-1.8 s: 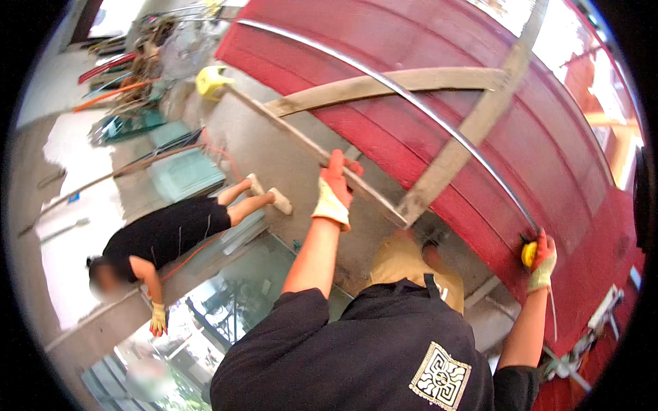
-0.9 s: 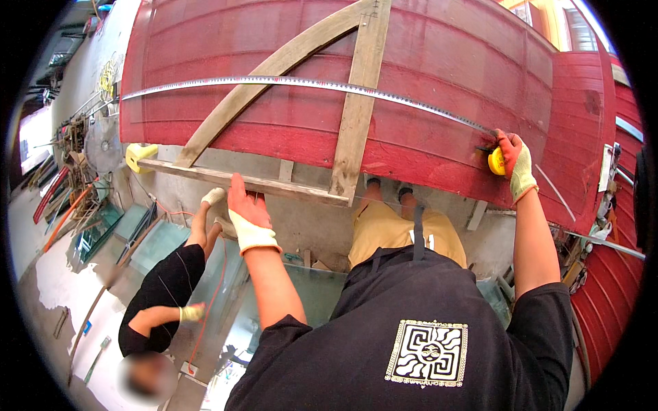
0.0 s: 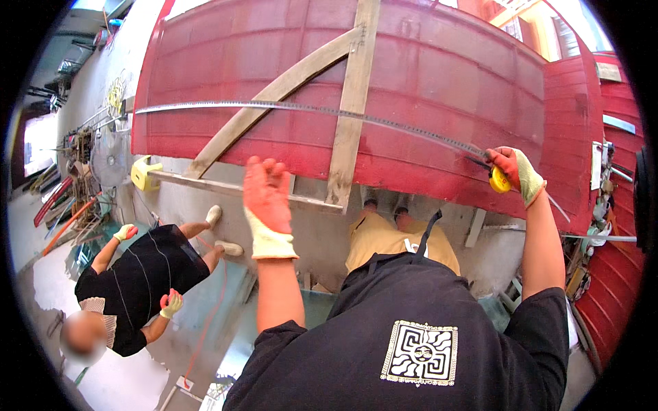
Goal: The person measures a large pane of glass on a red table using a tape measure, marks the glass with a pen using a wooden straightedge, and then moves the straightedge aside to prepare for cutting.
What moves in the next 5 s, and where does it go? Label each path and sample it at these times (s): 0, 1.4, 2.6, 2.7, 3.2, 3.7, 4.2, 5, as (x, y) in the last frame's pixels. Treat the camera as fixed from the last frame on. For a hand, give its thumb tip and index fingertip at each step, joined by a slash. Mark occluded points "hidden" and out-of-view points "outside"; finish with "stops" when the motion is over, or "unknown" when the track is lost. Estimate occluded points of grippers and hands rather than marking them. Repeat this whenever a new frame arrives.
wooden T-square straightedge with diagonal brace: (359, 62) (359, 62) (359, 62) (359, 62) (358, 48) (358, 43) (356, 42) (358, 47)
yellow tape measure: (500, 179) (527, 174) (536, 164) stops
purple pen-style glass cutter: hidden (600, 204) (589, 182) (580, 176) (439, 52) (396, 19) outside outside
left hand: (253, 171)/(255, 159) (511, 206)/(500, 195) (348, 124)/(334, 113) (316, 102)/(306, 92) (324, 74)/(328, 61) (322, 75)/(328, 63) (324, 76)/(331, 62) (326, 79)/(332, 65)
right hand: (490, 150)/(489, 161) (539, 163)/(540, 158) (590, 183)/(587, 170) (584, 179)/(580, 164) (466, 60)/(443, 55) (425, 25)/(406, 27) outside outside

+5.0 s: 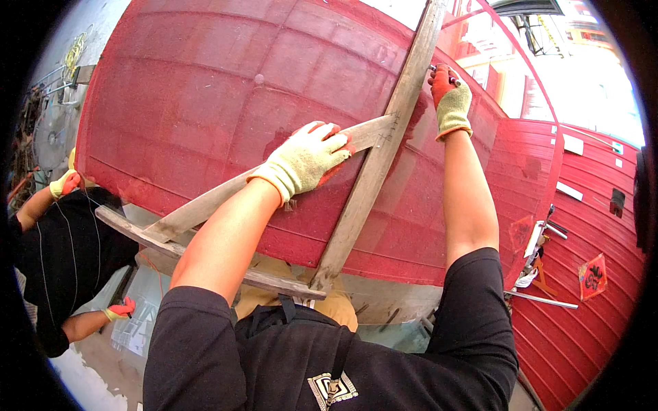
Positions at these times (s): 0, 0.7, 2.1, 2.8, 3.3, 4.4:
wooden T-square straightedge with diagonal brace: (387, 144) (386, 145) (383, 168) (365, 196) (384, 184) (385, 145)
purple pen-style glass cutter: (444, 75) (443, 77) (362, 284) (328, 316) (351, 292) (356, 292)
left hand: (338, 165)/(351, 152) (338, 165)/(353, 150) (340, 151)/(351, 142) (342, 158)/(354, 147) (289, 275)/(311, 273) (248, 253)/(274, 253)
right hand: (439, 66)/(433, 70) (438, 68)/(432, 69) (353, 268)/(357, 259) (326, 302)/(316, 299) (345, 275)/(327, 264) (345, 286)/(332, 287)

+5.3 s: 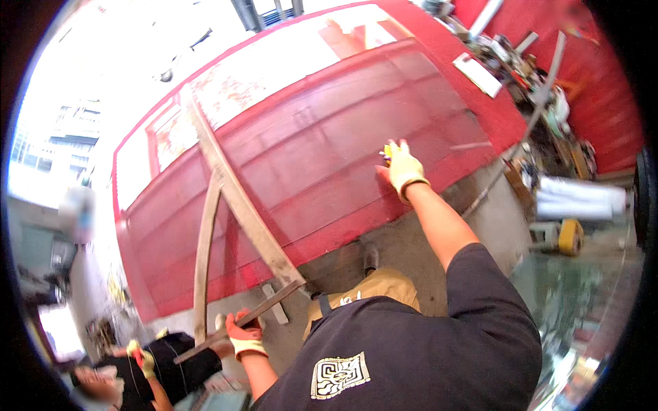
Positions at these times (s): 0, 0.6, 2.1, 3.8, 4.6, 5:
wooden T-square straightedge with diagonal brace: (226, 183) (301, 160) (409, 107) (433, 96) stops
yellow tape measure: (388, 153) (412, 165) (526, 204) (500, 195) (509, 174) (521, 155)
purple pen-style glass cutter: (383, 153) (413, 159) (525, 186) (494, 185) (496, 169) (507, 148)
left hand: (227, 315)/(235, 317) (302, 308)/(307, 308) (401, 220)/(408, 222) (493, 198)/(487, 199) (364, 211)/(365, 206) (247, 291)/(250, 286)
right hand: (384, 170)/(395, 143) (405, 170)/(416, 162) (537, 198)/(515, 197) (495, 189)/(492, 197) (501, 177)/(502, 179) (507, 154)/(512, 160)

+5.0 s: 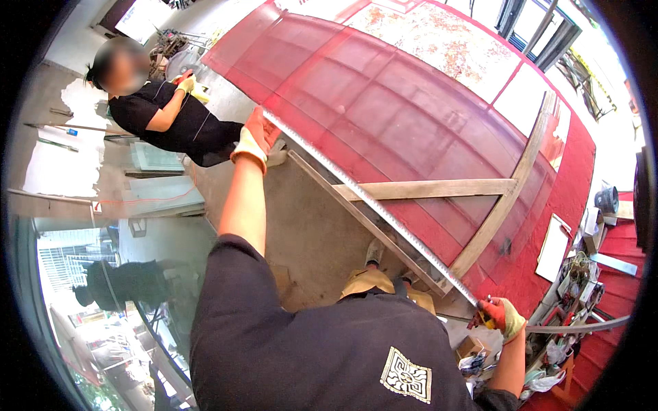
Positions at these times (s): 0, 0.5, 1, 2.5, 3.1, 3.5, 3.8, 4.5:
yellow tape measure: (487, 317) (480, 240) (475, 228) (515, 254) stops
purple pen-style glass cutter: (489, 300) (484, 221) (479, 210) (521, 250) stops
left hand: (261, 110)/(266, 112) (349, 237)/(350, 238) (360, 242)/(359, 243) (379, 227)/(381, 232) (379, 226)/(382, 232) (379, 228)/(383, 233) (383, 231)/(385, 233) (383, 233)/(384, 234)
right hand: (483, 301)/(479, 311) (475, 223)/(477, 234) (472, 211)/(476, 221) (516, 247)/(520, 254) stops

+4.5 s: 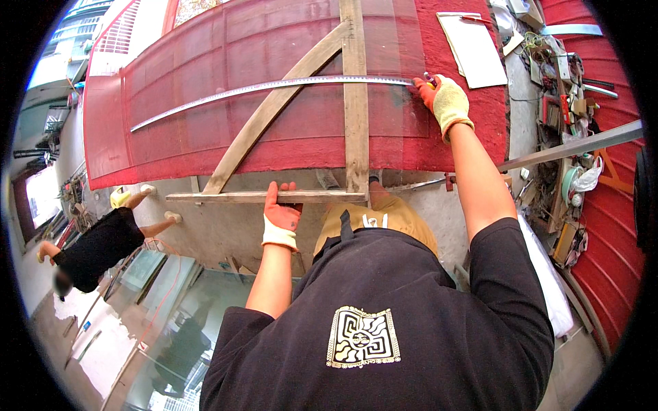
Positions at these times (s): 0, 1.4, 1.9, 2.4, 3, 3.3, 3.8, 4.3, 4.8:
wooden T-square straightedge with diagonal brace: (354, 47) (326, 50) stops
left hand: (272, 187)/(276, 185) (251, 187)/(257, 187) (251, 187)/(256, 188) (251, 187)/(256, 187) (251, 187)/(256, 187) (253, 188)/(257, 188) (255, 188)/(258, 188) (253, 187)/(261, 187) (236, 185)/(248, 185)

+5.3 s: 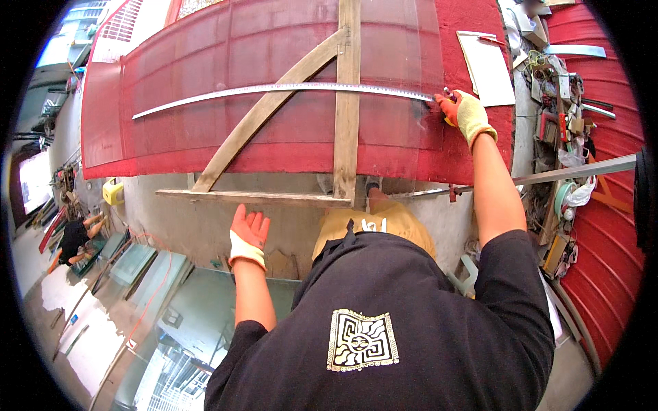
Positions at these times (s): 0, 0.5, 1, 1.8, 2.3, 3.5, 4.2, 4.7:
yellow tape measure: (447, 104) (435, 170) (438, 152) (470, 129) (464, 130) stops
purple pen-style glass cutter: (449, 94) (429, 143) (453, 130) (491, 124) (462, 58) outside stops
left hand: (239, 205)/(245, 203) (239, 167)/(233, 160) (263, 91)/(255, 83) (315, 75)/(318, 62) (317, 75)/(320, 64) stops
right hand: (440, 100)/(454, 97) (419, 152)/(423, 165) (444, 127)/(433, 136) (487, 117)/(495, 119) (489, 53)/(464, 53) outside stops

